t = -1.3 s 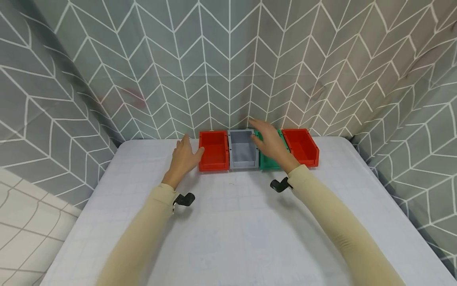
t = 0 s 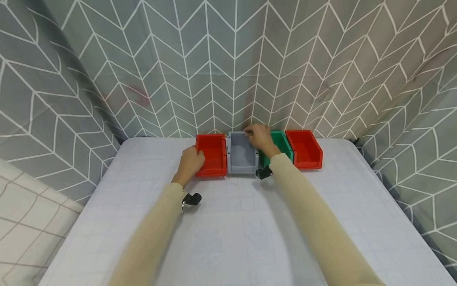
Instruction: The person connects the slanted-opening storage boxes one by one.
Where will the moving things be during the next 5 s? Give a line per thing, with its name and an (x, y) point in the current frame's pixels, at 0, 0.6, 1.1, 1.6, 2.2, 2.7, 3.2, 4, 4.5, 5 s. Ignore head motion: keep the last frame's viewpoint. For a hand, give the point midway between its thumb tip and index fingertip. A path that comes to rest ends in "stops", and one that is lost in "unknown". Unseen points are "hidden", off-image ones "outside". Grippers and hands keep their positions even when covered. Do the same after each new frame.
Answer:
red storage box: (211, 155) (204, 170) (205, 197) (208, 207) (212, 210) (213, 212) stops
gray storage box: (243, 153) (250, 162) (255, 183) (256, 193) (253, 201) (253, 204) stops
left hand: (198, 154) (189, 164) (189, 189) (194, 189) (198, 196) stops
right hand: (243, 132) (250, 137) (253, 157) (253, 165) (250, 171) (249, 175) (233, 169) (208, 179) stops

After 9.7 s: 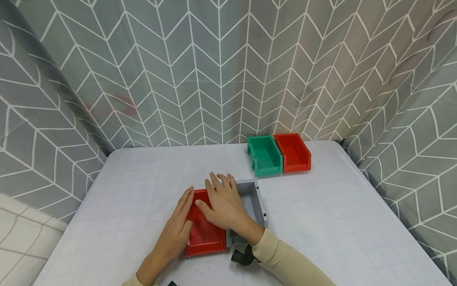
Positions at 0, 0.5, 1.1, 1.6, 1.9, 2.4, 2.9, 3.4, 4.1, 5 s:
red storage box: (206, 222) (205, 222) (205, 222) (205, 223) (201, 222) (193, 221) (192, 221) (192, 221) (190, 220) (187, 219)
gray storage box: (245, 212) (244, 212) (243, 216) (243, 216) (239, 215) (227, 216) stops
green storage box: (265, 156) (265, 156) (265, 156) (265, 156) (265, 156) (265, 156) (265, 157) (266, 159) (268, 164) (268, 179)
left hand: (190, 206) (189, 206) (189, 206) (189, 206) (185, 205) (178, 204) (177, 204) (177, 204) (174, 202) (172, 202)
right hand: (199, 192) (199, 192) (198, 196) (198, 197) (194, 196) (216, 170) (253, 142) (265, 142) (266, 143) (265, 154)

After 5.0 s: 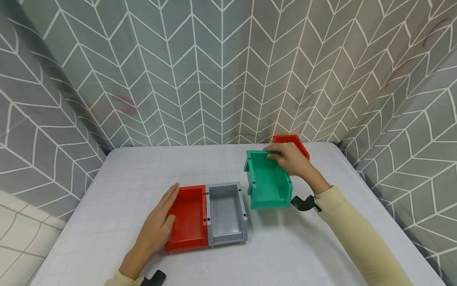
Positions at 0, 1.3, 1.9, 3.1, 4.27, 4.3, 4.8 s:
green storage box: (268, 180) (266, 202) stops
right hand: (266, 155) (261, 175) (258, 170) (221, 184) (226, 182) stops

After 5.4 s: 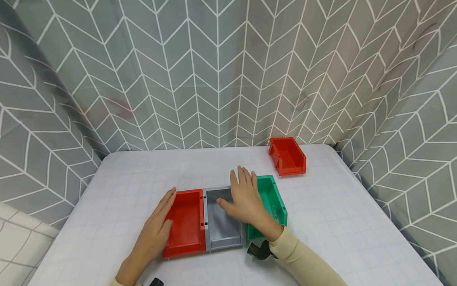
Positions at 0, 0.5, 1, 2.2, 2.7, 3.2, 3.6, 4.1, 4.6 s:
red storage box: (185, 223) (185, 223) (185, 223) (185, 223) (186, 222) (186, 223) (186, 223) (176, 223) (171, 224)
gray storage box: (224, 218) (224, 218) (224, 218) (224, 218) (224, 218) (224, 218) (224, 218) (217, 218) (202, 217)
green storage box: (265, 207) (266, 208) (266, 207) (267, 208) (265, 207) (262, 211) (264, 213) (257, 213) (239, 211)
left hand: (171, 206) (171, 206) (171, 206) (171, 205) (171, 206) (171, 206) (170, 206) (163, 204) (156, 204)

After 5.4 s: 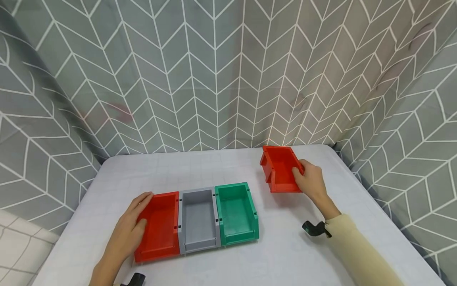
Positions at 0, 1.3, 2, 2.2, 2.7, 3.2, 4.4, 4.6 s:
red storage box: (282, 169) (274, 198) (276, 200) (277, 200) (276, 200) (276, 201) (276, 202) (273, 208)
right hand: (296, 166) (287, 194) (245, 171) (238, 176) unknown

